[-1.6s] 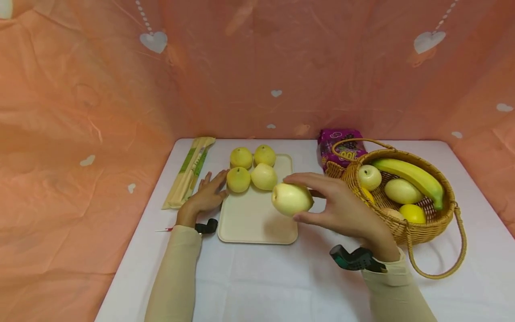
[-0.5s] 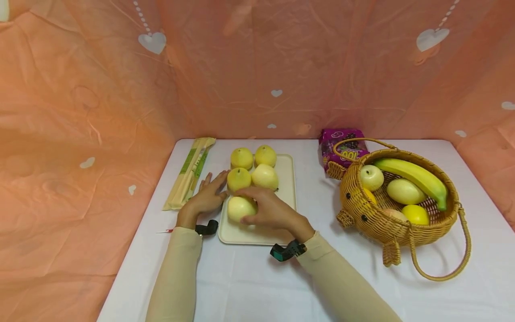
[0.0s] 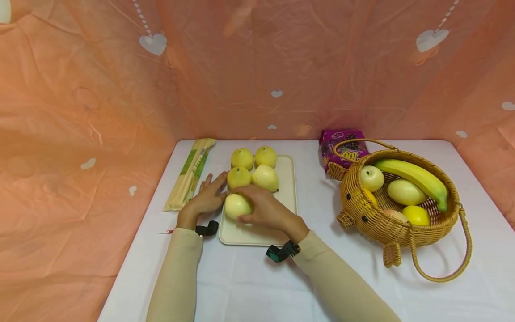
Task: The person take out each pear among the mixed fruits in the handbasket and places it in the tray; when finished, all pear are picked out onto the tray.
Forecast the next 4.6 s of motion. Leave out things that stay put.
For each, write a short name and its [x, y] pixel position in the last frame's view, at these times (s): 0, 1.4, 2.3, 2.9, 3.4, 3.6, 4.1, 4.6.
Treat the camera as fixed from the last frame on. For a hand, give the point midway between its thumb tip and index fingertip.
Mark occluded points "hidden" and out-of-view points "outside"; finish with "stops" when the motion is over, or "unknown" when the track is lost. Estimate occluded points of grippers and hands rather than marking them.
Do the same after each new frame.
right hand: [232, 206] [332, 225] [434, 197] [395, 180] [378, 178] [373, 178] [366, 182] [364, 184]

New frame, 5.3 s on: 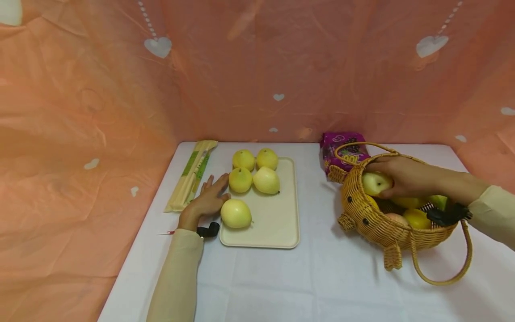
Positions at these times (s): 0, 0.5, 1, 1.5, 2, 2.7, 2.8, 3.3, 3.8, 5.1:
pale yellow pear: [376, 183] [401, 181] [390, 201] [332, 196] [291, 189] [268, 204] [268, 204] [266, 205] [266, 205] [267, 213]
right hand: [367, 186] [398, 182] [388, 203] [329, 198] [287, 190] [263, 203] [263, 204] [262, 206] [261, 206] [336, 227]

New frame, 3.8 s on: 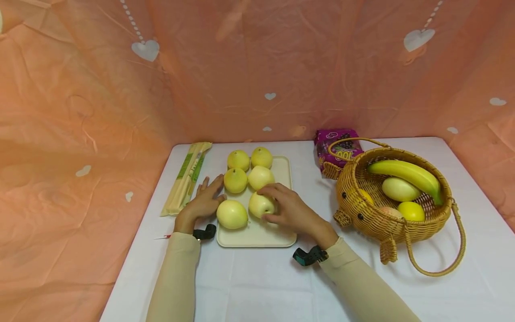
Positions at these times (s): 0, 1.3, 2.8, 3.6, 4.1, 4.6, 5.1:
pale yellow pear: [401, 189] [401, 189] [401, 189] [401, 189] [391, 186] stops
yellow-green banana: [411, 173] [411, 173] [399, 173] [386, 197] stops
right hand: [257, 206] [332, 224] [391, 185] [379, 188] [388, 187] [386, 191] [382, 194]

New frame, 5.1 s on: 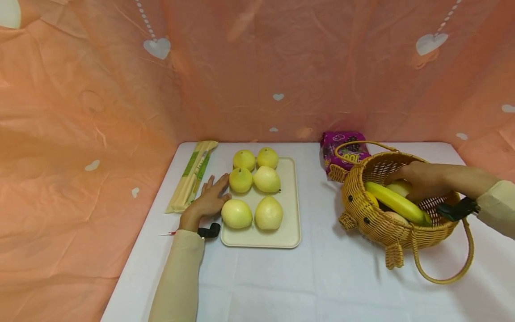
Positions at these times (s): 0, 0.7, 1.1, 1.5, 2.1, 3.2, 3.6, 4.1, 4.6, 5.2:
pale yellow pear: [269, 214] [269, 214] [269, 214] [269, 214] [269, 214] [269, 214] [269, 206] [274, 199] stops
pale yellow pear: [402, 189] [415, 183] [418, 204] [391, 225] [336, 227] [262, 238] [253, 240] [256, 231] [256, 229] [257, 225]
right hand: [389, 198] [408, 184] [419, 203] [395, 228] [338, 227] [260, 237] [249, 238] [252, 232] [251, 230] [256, 228]

